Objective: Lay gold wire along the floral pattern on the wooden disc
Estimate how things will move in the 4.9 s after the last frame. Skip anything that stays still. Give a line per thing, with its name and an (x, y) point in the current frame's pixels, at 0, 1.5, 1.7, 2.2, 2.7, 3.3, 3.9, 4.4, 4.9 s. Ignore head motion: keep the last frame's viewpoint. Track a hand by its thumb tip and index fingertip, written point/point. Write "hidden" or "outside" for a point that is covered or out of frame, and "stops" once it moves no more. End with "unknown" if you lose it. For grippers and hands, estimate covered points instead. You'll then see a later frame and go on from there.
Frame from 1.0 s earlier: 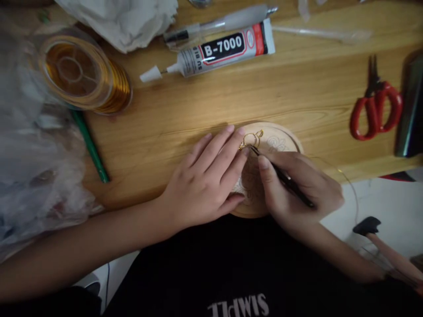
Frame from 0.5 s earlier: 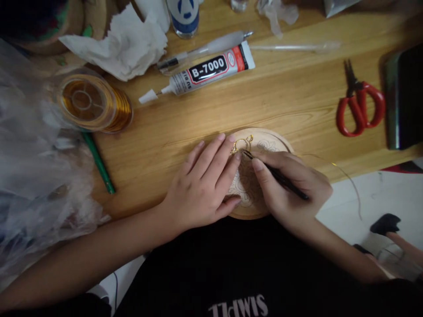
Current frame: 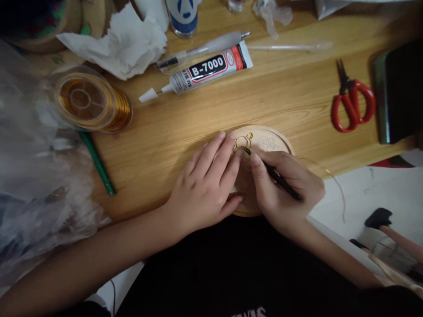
black tweezers: (272, 173) (276, 177) (344, 179) (285, 171) (279, 164) (283, 161) (288, 155) (287, 154) (280, 164)
left hand: (240, 191)/(239, 153) (238, 191)/(238, 153) (240, 192)/(239, 152) (241, 190)/(240, 153) (244, 191)/(241, 152) (244, 192)/(240, 152) (248, 194)/(241, 156) stops
right hand: (252, 161)/(249, 157) (257, 160)/(253, 162) (303, 157)/(299, 161) (261, 173)/(254, 163) (262, 167)/(253, 156) (262, 164)/(254, 153) (261, 159)/(253, 147) (260, 154)/(253, 147) (257, 156)/(253, 155)

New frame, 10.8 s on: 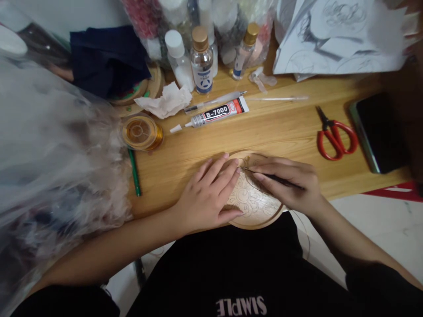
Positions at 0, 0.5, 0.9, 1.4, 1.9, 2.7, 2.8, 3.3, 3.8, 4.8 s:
right hand: (254, 177)/(250, 173) (256, 176)/(250, 173) (254, 176)/(246, 169) (254, 177)/(244, 171) (255, 181)/(243, 185) (254, 175)/(247, 170) (254, 174)/(247, 169) (253, 174)/(247, 173) stops

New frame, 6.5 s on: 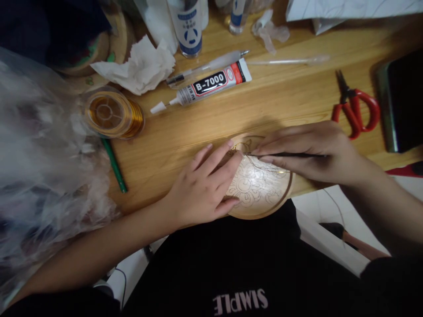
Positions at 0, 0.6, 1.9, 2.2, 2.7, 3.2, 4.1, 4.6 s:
black tweezers: (286, 155) (286, 157) (267, 156) (276, 146) (282, 160) (282, 161) (274, 158) hidden
right hand: (265, 165)/(252, 162) (263, 167)/(253, 164) (255, 149)/(255, 150) (257, 165)/(247, 169) (256, 162)/(251, 157) (256, 166)/(247, 163) (255, 172)/(246, 173) unknown

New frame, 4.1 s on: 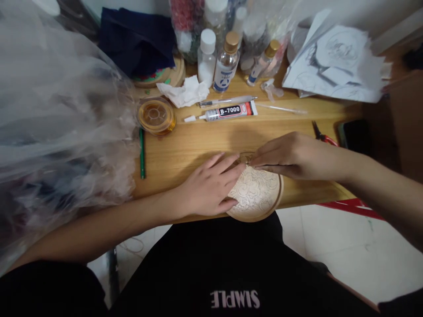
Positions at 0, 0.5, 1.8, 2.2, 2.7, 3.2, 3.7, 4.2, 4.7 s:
black tweezers: (271, 165) hidden (275, 171) (271, 172) (286, 174) (275, 170) (271, 174) (271, 173) (277, 179)
strand of gold wire: (246, 161) hidden (249, 159) stops

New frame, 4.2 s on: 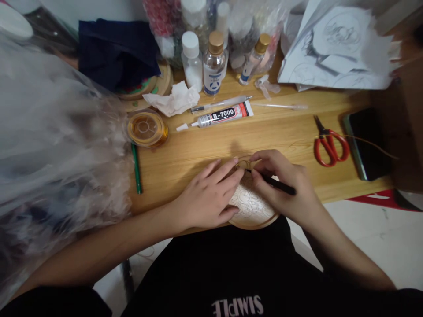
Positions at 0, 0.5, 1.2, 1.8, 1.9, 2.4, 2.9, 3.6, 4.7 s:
black tweezers: (271, 180) (278, 187) (274, 184) (273, 182) (272, 181) (271, 183) (269, 184) (291, 180) (276, 186)
right hand: (253, 174)/(249, 163) (259, 182)/(252, 172) (254, 180)/(245, 171) (254, 178)/(247, 171) (254, 177)/(252, 175) (255, 174)/(262, 177) (254, 175)/(265, 179) (267, 177)/(266, 172) (260, 180)/(256, 179)

